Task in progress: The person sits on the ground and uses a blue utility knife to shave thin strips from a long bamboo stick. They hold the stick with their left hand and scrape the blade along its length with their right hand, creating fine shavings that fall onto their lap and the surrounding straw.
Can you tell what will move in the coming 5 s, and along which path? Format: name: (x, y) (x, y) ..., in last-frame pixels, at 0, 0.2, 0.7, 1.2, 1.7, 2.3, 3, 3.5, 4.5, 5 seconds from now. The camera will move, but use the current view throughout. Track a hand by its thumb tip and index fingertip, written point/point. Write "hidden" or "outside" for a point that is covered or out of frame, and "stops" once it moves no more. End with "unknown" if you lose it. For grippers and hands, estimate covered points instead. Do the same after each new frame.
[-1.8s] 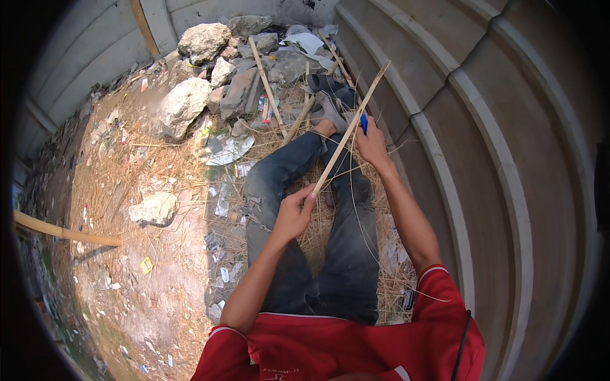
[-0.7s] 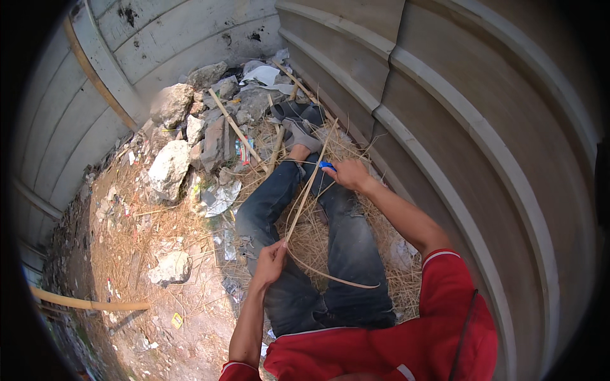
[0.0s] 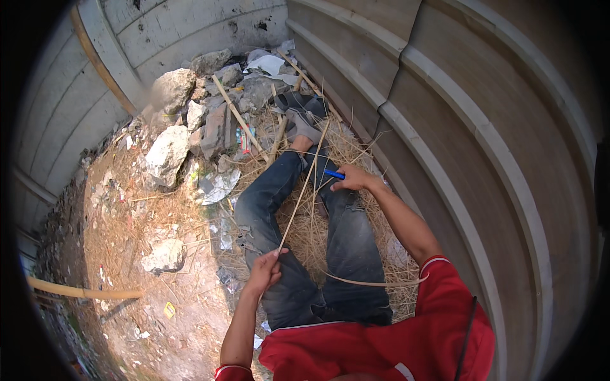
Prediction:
long bamboo stick: (301, 194) (309, 197) (321, 204) (321, 204) (323, 203) (334, 206) (313, 186) (299, 175) (319, 196) (306, 203)
blue utility knife: (335, 174) (351, 151) (344, 164) (366, 148) (349, 156) (363, 149) (413, 147) (454, 138) (341, 159) (332, 159)
bunch of long thin bamboo shavings: hidden hidden (324, 160) (324, 160) (322, 158) (340, 154) (384, 134) (426, 128) hidden hidden
left hand: (276, 252)/(287, 252) (280, 251)/(290, 252) (281, 256)/(291, 258) (286, 259)/(294, 257) (286, 259)/(294, 257) (289, 262)/(296, 259) (289, 260)/(290, 256) (283, 252)/(287, 247) (298, 268)/(300, 258) (279, 275)/(287, 268)
right hand: (329, 177)/(340, 179) (341, 163)/(347, 155) (346, 173)/(346, 163) (356, 157)/(360, 152) (346, 167)/(345, 154) (354, 158)/(358, 162) (417, 132)/(415, 135) (463, 120)/(461, 122) (335, 160)/(344, 165) (331, 159)/(336, 165)

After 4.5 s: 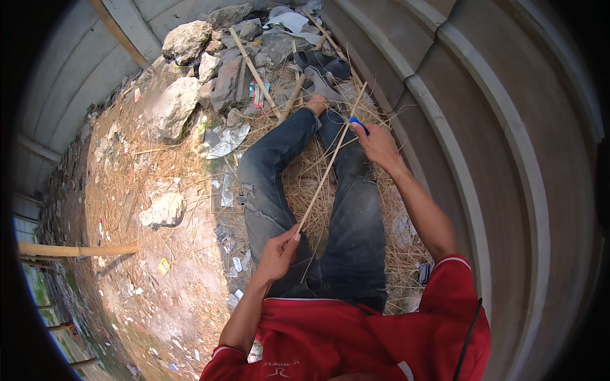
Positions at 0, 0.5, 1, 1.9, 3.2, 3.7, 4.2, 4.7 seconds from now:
long bamboo stick: (331, 162) (316, 168) (272, 147) (266, 127) (344, 152) (313, 144) (321, 136) (322, 112)
blue utility knife: (358, 126) (349, 124) (317, 247) (435, 170) (396, 97) (403, 161) (362, 136) (326, 192)
thin bamboo sliver: (314, 253) (314, 253) (314, 260) (450, 101) hidden hidden hidden hidden
left hand: (298, 237)/(302, 226) (277, 242)/(287, 235) (256, 220)/(265, 212) (257, 213)/(262, 201) (298, 231)/(302, 218) (287, 226)/(286, 214) (297, 219)/(294, 206) (308, 186)/(305, 189)
right hand: (353, 125)/(361, 132) (348, 124)/(352, 131) (328, 251)/(322, 245) (433, 153)/(431, 153) (383, 90)/(383, 90) (399, 164)/(409, 163) (356, 140)/(366, 144) (322, 202)/(331, 191)

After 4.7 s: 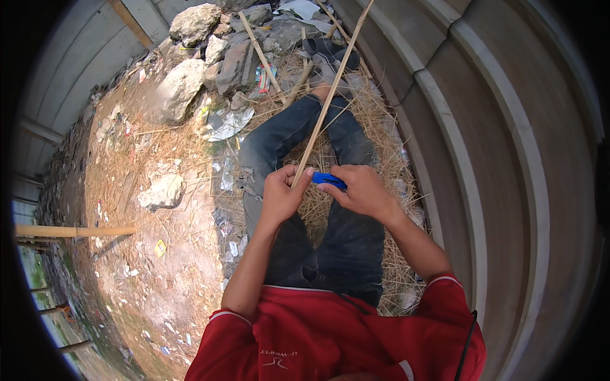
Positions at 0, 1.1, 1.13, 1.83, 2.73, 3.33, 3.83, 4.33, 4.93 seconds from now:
long bamboo stick: (330, 98) (329, 106) (329, 106) (350, 107) (334, 111) (332, 133) (329, 135) (320, 122) (308, 103)
blue utility knife: (328, 180) (393, 136) (409, 129) (349, 146) (317, 182) (351, 121) (365, 123) (361, 126) (340, 167)
left hand: (310, 172)/(307, 176) (302, 183)/(295, 195) (301, 182)/(295, 194) (304, 185)/(314, 195) (296, 191)/(305, 198) (293, 208)/(301, 214) (286, 215)/(295, 219) (290, 207)/(296, 207) (296, 185)/(291, 194)
right hand: (323, 189)/(334, 179) (381, 131)/(384, 124) (391, 127)/(398, 120) (329, 148)/(330, 153) (317, 175)/(336, 177) (348, 124)/(361, 134) (353, 123)/(363, 131) (353, 132)/(358, 131) (343, 175)/(347, 170)

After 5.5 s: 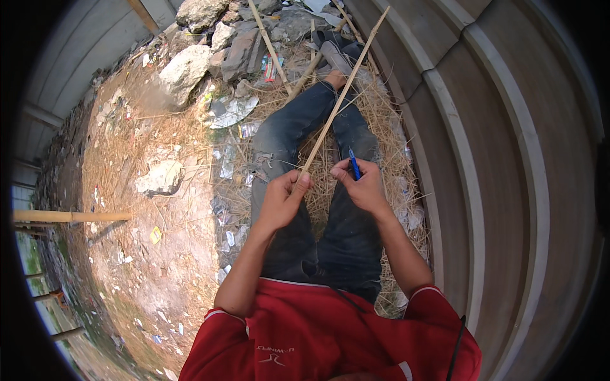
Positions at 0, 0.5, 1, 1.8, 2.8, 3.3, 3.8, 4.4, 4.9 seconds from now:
long bamboo stick: (342, 97) (385, 123) (373, 123) (370, 130) (344, 138) (343, 144) (341, 137) (363, 103) (358, 89)
blue utility knife: (355, 166) (375, 169) (387, 178) (359, 162) (340, 181) (363, 131) (370, 107) (354, 126) (349, 126)
left hand: (307, 175)/(310, 185) (322, 191)/(327, 193) (320, 196)/(324, 186) (302, 211)/(310, 201) (308, 216)/(309, 203) (304, 227)/(307, 215) (296, 226)/(297, 215) (305, 210)/(310, 202) (313, 205)/(316, 193)
right hand: (334, 170)/(337, 168) (351, 170)/(352, 167) (365, 168)/(364, 161) (347, 162)/(350, 162) (335, 180)/(351, 185) (351, 137)/(365, 146) (366, 106)/(375, 116) (331, 129)/(334, 130) (323, 133)/(335, 143)

